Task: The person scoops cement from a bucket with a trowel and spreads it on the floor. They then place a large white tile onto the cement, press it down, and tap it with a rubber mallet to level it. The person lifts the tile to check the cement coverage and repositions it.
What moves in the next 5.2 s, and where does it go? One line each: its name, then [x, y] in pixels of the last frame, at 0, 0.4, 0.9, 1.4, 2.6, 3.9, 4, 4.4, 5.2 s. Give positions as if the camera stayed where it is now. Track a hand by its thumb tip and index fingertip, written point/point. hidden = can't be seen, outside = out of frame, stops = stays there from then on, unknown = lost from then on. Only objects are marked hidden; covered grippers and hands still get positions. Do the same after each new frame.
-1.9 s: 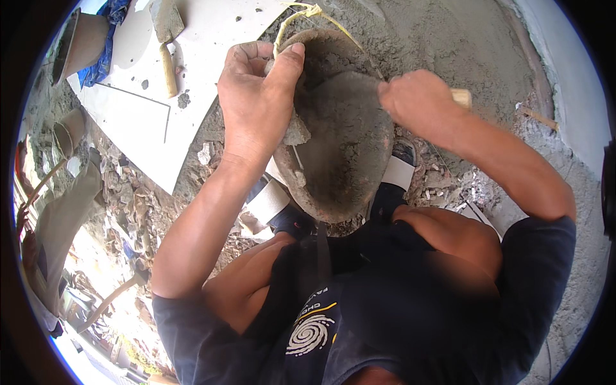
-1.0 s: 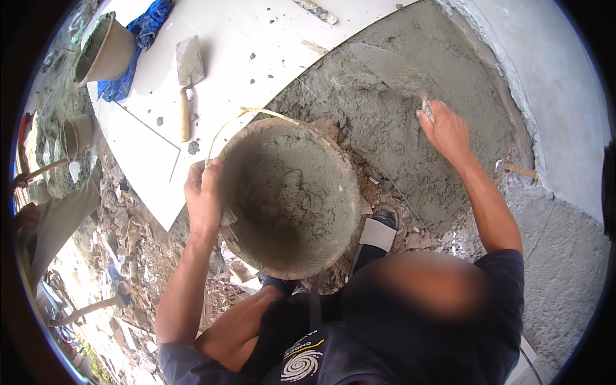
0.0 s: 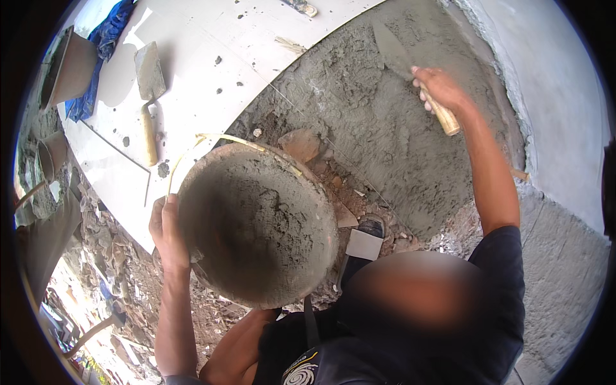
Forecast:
cement bucket with yellow handle: [257, 225] [258, 226] [257, 225] [257, 224] [256, 230] [241, 226] [241, 225] [242, 219] [249, 217]
pointed trowel with wooden handle: [409, 69] [356, 111] [382, 124] [398, 129] [402, 80] [447, 99] [445, 100] [425, 195] [383, 180]
left hand: [168, 198]/[179, 205] [169, 195]/[179, 204] [167, 193]/[178, 204] [164, 192]/[176, 198] [165, 199]/[177, 205] [153, 190]/[168, 198] [153, 190]/[168, 197] [156, 182]/[170, 181] [163, 176]/[175, 173]
right hand: [413, 72]/[417, 89] [366, 114]/[375, 130] [398, 131]/[411, 137] [424, 135]/[439, 137] [406, 81]/[406, 100] [448, 126]/[452, 118] [447, 130]/[451, 123] [426, 220]/[432, 213] [380, 207]/[379, 210]

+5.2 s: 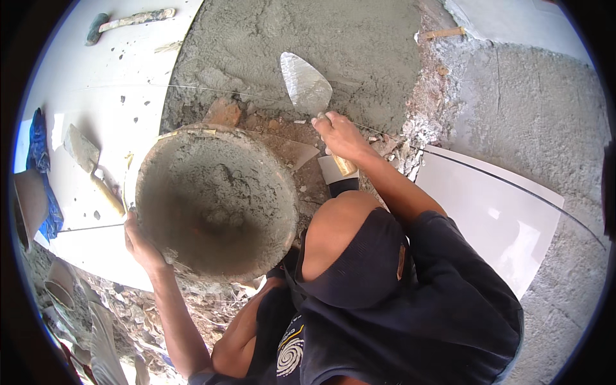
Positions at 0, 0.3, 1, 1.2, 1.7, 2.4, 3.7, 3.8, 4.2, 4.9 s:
cement bucket with yellow handle: [216, 203] [216, 200] [212, 201] [214, 202] [214, 204] [215, 203] [203, 208] [205, 204] [213, 198] [223, 191]
pointed trowel with wooden handle: [314, 99] [393, 136] [402, 119] [399, 127] [308, 86] [325, 88] [404, 120] [382, 97] [413, 63] [415, 71]
left hand: [128, 215]/[138, 207] [129, 214]/[140, 205] [126, 212]/[140, 204] [127, 213]/[140, 208] [129, 215]/[143, 217] [128, 216]/[142, 219] [121, 214]/[133, 205] [121, 209]/[133, 202] [124, 197]/[139, 198] [140, 186]/[154, 193]
right hand: [324, 123]/[329, 128] [389, 152]/[393, 155] [401, 136]/[403, 139] [399, 140]/[396, 148] [318, 97]/[322, 105] [346, 85]/[360, 80] [401, 145]/[407, 136] [390, 128]/[394, 119] [409, 73]/[413, 76] [424, 75]/[420, 83]

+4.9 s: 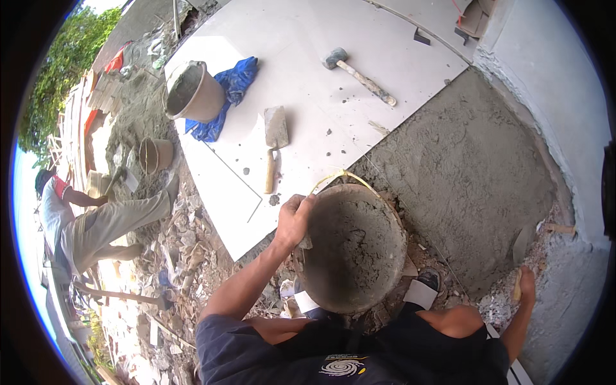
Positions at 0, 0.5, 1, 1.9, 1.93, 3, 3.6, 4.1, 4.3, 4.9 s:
cement bucket with yellow handle: [350, 247] [325, 283] [167, 260] [198, 269] [197, 267] hidden hidden hidden hidden hidden
pointed trowel with wooden handle: [522, 255] hidden hidden [515, 244] [518, 241] [499, 273] [487, 91] [418, 150] [383, 189] [458, 259]
left hand: [309, 197]/[309, 207] [310, 254]/[305, 249] [146, 305]/[147, 296] [212, 257]/[220, 262] [211, 254]/[219, 259] [380, 127]/[374, 114] [388, 92]/[379, 79] [389, 92]/[381, 78] [400, 97]/[393, 83] [462, 96]/[451, 88]
right hand: [525, 263]/[519, 268] [502, 249]/[500, 250] [502, 249]/[502, 251] [511, 254]/[507, 260] [514, 252]/[511, 258] [482, 300]/[485, 302] [486, 104]/[493, 105] [408, 177]/[424, 165] [383, 225]/[398, 208] [442, 302]/[455, 290]

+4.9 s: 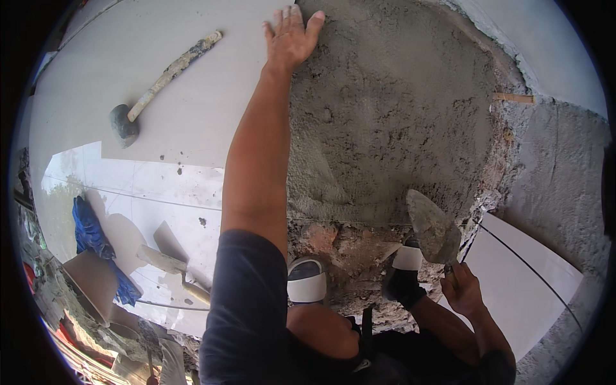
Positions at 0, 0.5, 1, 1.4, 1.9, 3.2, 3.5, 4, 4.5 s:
pointed trowel with wooden handle: [439, 236] [346, 159] [324, 248] [371, 265] stops
large white tile: [510, 294] [510, 294] [510, 294] [510, 294] [510, 294] [511, 308] [507, 309] [516, 322] [518, 323]
left hand: [325, 20]/[296, 13] [217, 217]/[205, 196] [237, 214]/[227, 198] [244, 218]/[230, 197] [237, 215]/[221, 193] [522, 194]/[516, 168] [491, 186]/[476, 174] [464, 188]/[452, 177] [466, 242]/[459, 231]
right hand: [446, 282]/[451, 262] [378, 215]/[382, 183] [356, 288]/[356, 262] [392, 289]/[400, 279] [430, 278]/[435, 263] [528, 337]/[530, 344] [529, 337]/[530, 346] [536, 338]/[529, 344] [545, 338]/[533, 347]

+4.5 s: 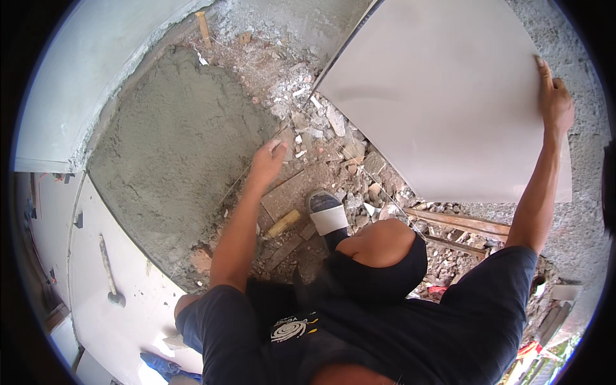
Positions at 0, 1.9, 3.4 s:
large white tile: [448, 106] hidden [207, 339]
left hand: [284, 144]/[280, 143] [65, 245]/[68, 192] [103, 263]/[103, 211]

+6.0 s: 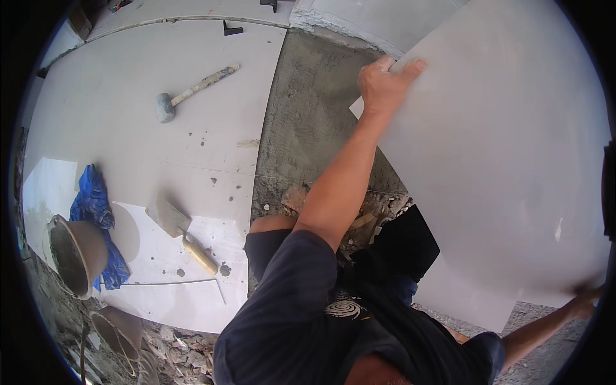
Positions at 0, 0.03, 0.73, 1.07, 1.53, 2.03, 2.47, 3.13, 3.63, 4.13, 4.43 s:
large white tile: [496, 159] [496, 155] [451, 99] [396, 103] [351, 131] [344, 118] [338, 115] [325, 131] [339, 132] stops
left hand: [427, 67]/[388, 83] [422, 63]/[383, 81] [283, 53]/[297, 65] [249, 109]/[254, 134] [270, 145]/[258, 168] [265, 116]/[252, 141] [256, 109]/[251, 136] [239, 132]/[233, 138] [269, 171]/[272, 181] [265, 171]/[270, 181] [261, 174]/[262, 186]

